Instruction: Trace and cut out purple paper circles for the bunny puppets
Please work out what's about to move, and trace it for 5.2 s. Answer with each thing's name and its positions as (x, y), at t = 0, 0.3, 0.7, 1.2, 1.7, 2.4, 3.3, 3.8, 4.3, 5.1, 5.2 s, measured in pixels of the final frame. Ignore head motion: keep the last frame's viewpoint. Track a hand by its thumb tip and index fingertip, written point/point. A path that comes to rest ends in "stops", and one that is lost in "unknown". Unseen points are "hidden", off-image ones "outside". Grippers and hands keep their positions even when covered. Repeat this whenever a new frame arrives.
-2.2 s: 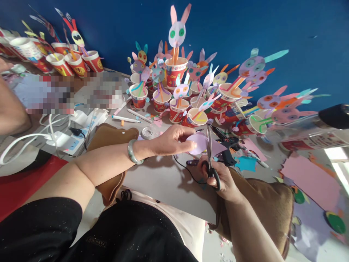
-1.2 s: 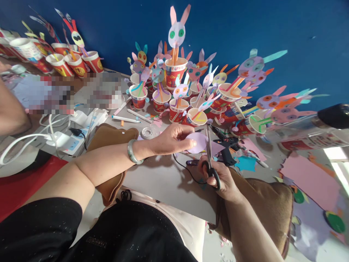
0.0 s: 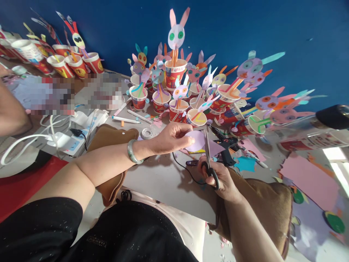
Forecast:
black-handled scissors: (208, 162) (208, 161) (208, 161) (209, 160) (212, 156) (208, 153) (206, 156) (207, 156) (208, 156) (234, 149) (235, 147)
purple paper circle: (195, 141) (194, 140) (194, 140) (188, 121) (186, 118) (170, 132) hidden hidden hidden hidden hidden
purple paper sheet with cut-outs: hidden hidden hidden (188, 146) (188, 146) (188, 146) (188, 146) (187, 150) (190, 159) (217, 140) (217, 140)
left hand: (196, 140)/(180, 139) (196, 138)/(182, 140) (196, 138)/(183, 140) (187, 119)/(183, 126) (185, 118)/(182, 120) (167, 130)/(168, 130) (175, 133)/(179, 133) (175, 135)/(183, 137) (179, 140)/(184, 139) (198, 139)/(198, 132) (200, 141)/(199, 134)
right hand: (208, 180)/(207, 177) (208, 180)/(208, 178) (209, 179)/(208, 178) (209, 177)/(208, 176) (208, 170)/(209, 172) (197, 161)/(203, 165) (196, 162)/(203, 166) (196, 163)/(203, 166) (196, 161)/(205, 166) (214, 154)/(213, 157) (214, 154)/(215, 160)

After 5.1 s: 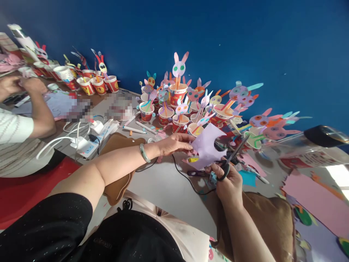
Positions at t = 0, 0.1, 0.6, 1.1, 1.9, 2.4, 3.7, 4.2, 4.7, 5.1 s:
black-handled scissors: (230, 160) (231, 159) (229, 157) (230, 160) (227, 160) (240, 167) (209, 165) stops
purple paper sheet with cut-outs: (207, 146) (208, 146) (207, 151) (212, 150) (206, 151) (200, 145) (206, 140) (204, 139) stops
left hand: (196, 149)/(197, 143) (198, 150)/(197, 145) (197, 155)/(195, 151) (193, 151)/(194, 149) (201, 162)/(197, 160) (198, 155)/(194, 154) (207, 149)/(199, 155) (206, 149)/(200, 155) (207, 152)/(199, 159) (209, 152)/(199, 161)
right hand: (212, 164)/(211, 167) (212, 165)/(214, 171) (207, 163)/(217, 170) (213, 162)/(221, 169) (207, 167)/(216, 173) (218, 163)/(220, 164) (198, 175)/(199, 176) (199, 175)/(198, 176) (200, 176)/(201, 177) (202, 175)/(201, 177)

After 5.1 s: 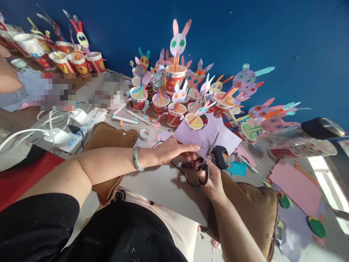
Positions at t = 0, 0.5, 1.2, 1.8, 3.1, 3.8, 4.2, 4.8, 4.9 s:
left hand: (208, 147)/(196, 155) (207, 146)/(196, 153) (202, 145)/(196, 149) (199, 142)/(194, 147) (198, 136)/(189, 142) (195, 133)/(188, 139) (198, 132)/(187, 138) (200, 143)/(190, 147) (199, 144)/(190, 147)
right hand: (199, 170)/(196, 171) (199, 170)/(193, 168) (199, 170)/(196, 171) (198, 170)/(198, 173) (196, 172)/(199, 177) (194, 171)/(196, 175) (195, 171)/(195, 174) (192, 170)/(195, 175) (192, 170)/(194, 175)

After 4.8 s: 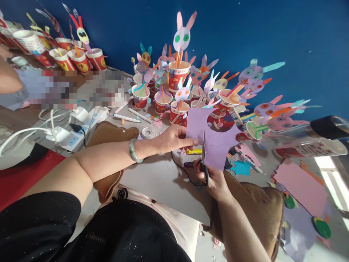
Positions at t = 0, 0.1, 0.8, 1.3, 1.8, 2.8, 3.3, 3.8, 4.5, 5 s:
black-handled scissors: (204, 158) (204, 158) (204, 158) (204, 158) (204, 158) (201, 159) (212, 156) (207, 160) (196, 160) (201, 162)
purple paper sheet with cut-outs: (210, 140) (210, 140) (209, 140) (210, 140) (210, 140) (207, 142) (222, 138) (219, 141) (205, 128) (203, 128)
left hand: (205, 143)/(193, 147) (203, 143)/(194, 146) (203, 143)/(192, 145) (204, 142)/(191, 144) (204, 139)/(191, 143) (202, 139)/(185, 143) (204, 156)/(196, 156) (214, 157)/(202, 150) (198, 125)/(190, 129) (197, 131)/(190, 133)
right hand: (195, 170)/(197, 175) (195, 170)/(197, 174) (198, 171)/(199, 174) (198, 172)/(199, 175) (198, 172)/(199, 175) (194, 172)/(196, 174) (206, 167)/(202, 170) (203, 174)/(197, 176) (195, 175)/(193, 178) (205, 179)/(201, 182)

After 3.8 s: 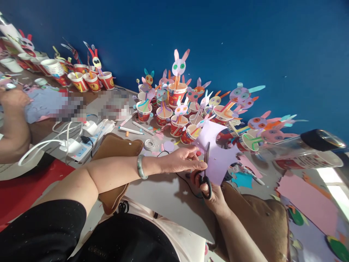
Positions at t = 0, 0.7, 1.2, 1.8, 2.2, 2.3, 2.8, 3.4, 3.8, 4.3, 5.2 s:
black-handled scissors: (206, 170) (196, 171) (200, 172) (201, 174) (202, 173) (202, 172) stops
purple paper sheet with cut-outs: (215, 152) (201, 140) (200, 140) (200, 141) (203, 146) (203, 147) (203, 148) (204, 148) (205, 148) stops
left hand: (211, 167)/(200, 161) (195, 138)/(188, 141) (195, 143)/(188, 144) (199, 148)/(188, 150) (202, 153)/(189, 154) (202, 154)/(188, 154) (200, 157)/(189, 156) (200, 161)/(195, 158) (201, 160)/(192, 160) (202, 158)/(192, 158) (198, 155)/(191, 156)
right hand: (202, 184)/(197, 186) (195, 185)/(194, 189) (204, 189)/(202, 193) (203, 188)/(201, 192) (205, 188)/(203, 192) (205, 188)/(203, 192) (204, 189)/(203, 192) (205, 187)/(204, 191) stops

